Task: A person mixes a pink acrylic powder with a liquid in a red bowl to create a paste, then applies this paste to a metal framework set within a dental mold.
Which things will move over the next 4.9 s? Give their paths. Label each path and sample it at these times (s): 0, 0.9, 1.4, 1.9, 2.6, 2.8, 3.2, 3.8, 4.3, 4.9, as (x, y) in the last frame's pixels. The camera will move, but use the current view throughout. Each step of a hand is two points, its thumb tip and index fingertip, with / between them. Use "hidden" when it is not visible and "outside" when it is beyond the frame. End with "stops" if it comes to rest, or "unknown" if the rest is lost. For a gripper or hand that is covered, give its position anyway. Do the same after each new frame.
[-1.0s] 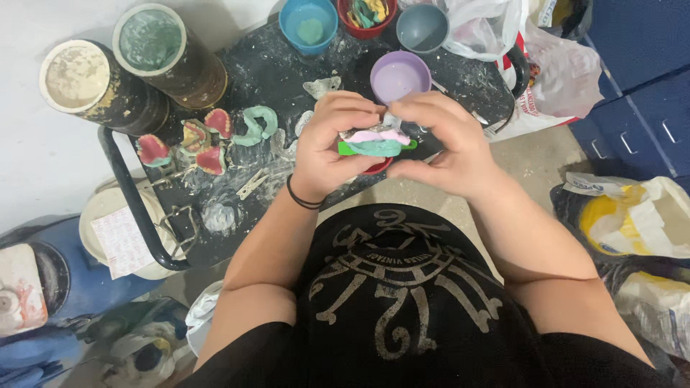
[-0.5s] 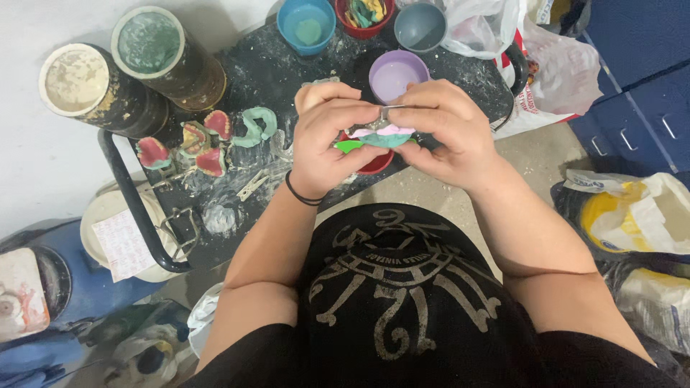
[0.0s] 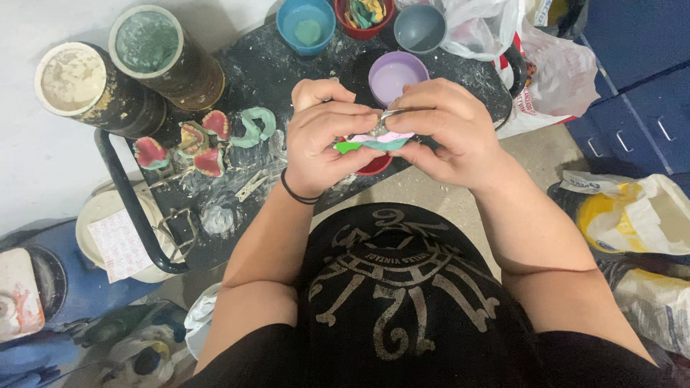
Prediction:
metal impression tray with pink paste and teal dental cast: (381, 131) (378, 125) (370, 111) (369, 94) (378, 89) (369, 78) (373, 91) (387, 147) (376, 161) (379, 152)
left hand: (388, 148)/(376, 118) (385, 137)/(378, 109) (366, 144)/(349, 95) (380, 116)/(362, 76) (390, 110)/(368, 76) (377, 101)/(355, 65) (381, 119)/(363, 77) (391, 166)/(386, 162) (370, 157)/(377, 171) (368, 143)/(375, 160)
right hand: (388, 145)/(387, 122) (389, 143)/(442, 79) (424, 180)/(487, 81) (374, 183)/(443, 106) (399, 187)/(462, 103) (373, 180)/(433, 112) (390, 178)/(460, 100) (463, 97)/(433, 49) (455, 103)/(383, 72) (481, 93)/(403, 74)

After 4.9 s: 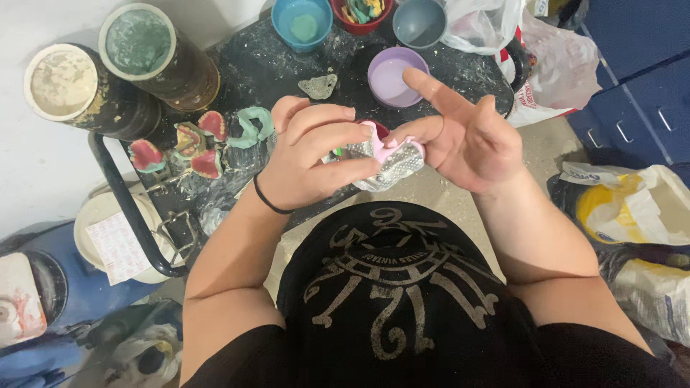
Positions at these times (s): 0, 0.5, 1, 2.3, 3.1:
metal impression tray with pink paste and teal dental cast: (383, 158) (374, 138) (365, 121) (374, 109) (373, 114)
left hand: (372, 149)/(379, 167) (337, 124)/(363, 140) (363, 134)/(358, 112) (387, 112)/(370, 84) (395, 116)/(376, 96)
right hand: (488, 98)/(406, 76) (514, 115)/(445, 70) (537, 145)/(500, 65) (391, 207)/(455, 116) (430, 192)/(495, 96)

